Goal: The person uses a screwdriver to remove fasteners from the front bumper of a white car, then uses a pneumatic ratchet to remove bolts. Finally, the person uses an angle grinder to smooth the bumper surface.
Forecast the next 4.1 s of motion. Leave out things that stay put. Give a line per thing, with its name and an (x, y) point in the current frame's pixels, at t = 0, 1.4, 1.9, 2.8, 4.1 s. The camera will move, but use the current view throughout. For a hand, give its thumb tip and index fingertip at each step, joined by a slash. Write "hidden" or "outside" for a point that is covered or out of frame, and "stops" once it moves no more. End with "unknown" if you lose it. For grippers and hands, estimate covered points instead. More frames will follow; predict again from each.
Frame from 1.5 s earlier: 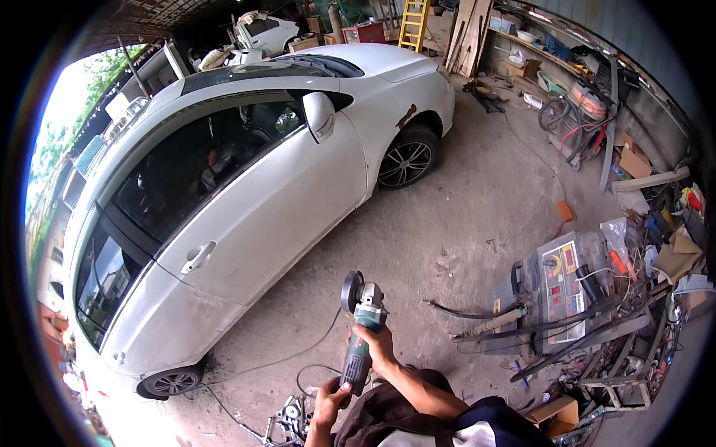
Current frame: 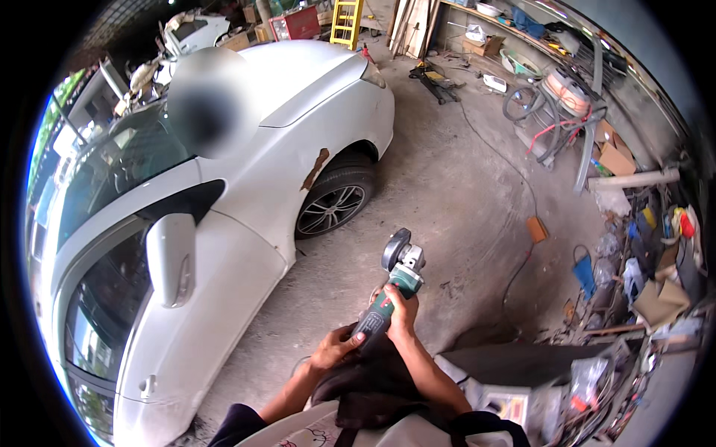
green corded angle grinder: (392, 291) (393, 139) stops
left hand: (363, 336)/(361, 339) (407, 153)/(405, 155) (401, 149)/(401, 151) stops
right hand: (387, 288)/(388, 289) (403, 138)/(399, 132) stops

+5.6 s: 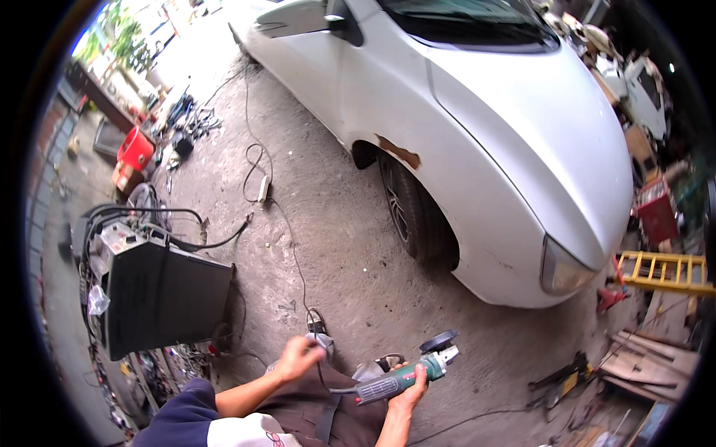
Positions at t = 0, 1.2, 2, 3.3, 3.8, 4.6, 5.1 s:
green corded angle grinder: (414, 372) (198, 77) (205, 31) (186, 14) (190, 1) outside outside
left hand: (323, 358)/(319, 348) (167, 134)/(187, 137) (181, 74)/(184, 81) (177, 6)/(175, 10) outside outside outside
right hand: (423, 365)/(411, 363) (192, 70)/(195, 80) (204, 27)/(204, 34) (185, 12)/(184, 17) outside/(187, 3) outside outside

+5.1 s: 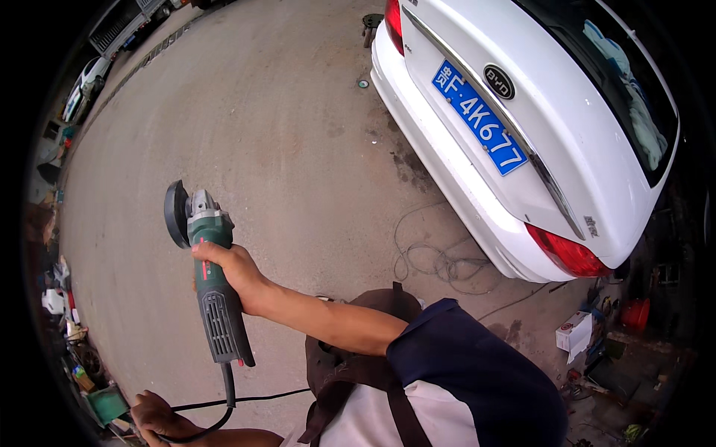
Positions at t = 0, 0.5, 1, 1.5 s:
green corded angle grinder: (213, 266) (199, 97) (218, 57) (162, 62)
left hand: (138, 419)/(149, 407) (86, 140)/(94, 165) (147, 109)/(145, 128) (216, 102)/(206, 114)
right hand: (198, 247)/(200, 259) (199, 84)/(193, 99) (213, 51)/(213, 58) (164, 62)/(163, 67)

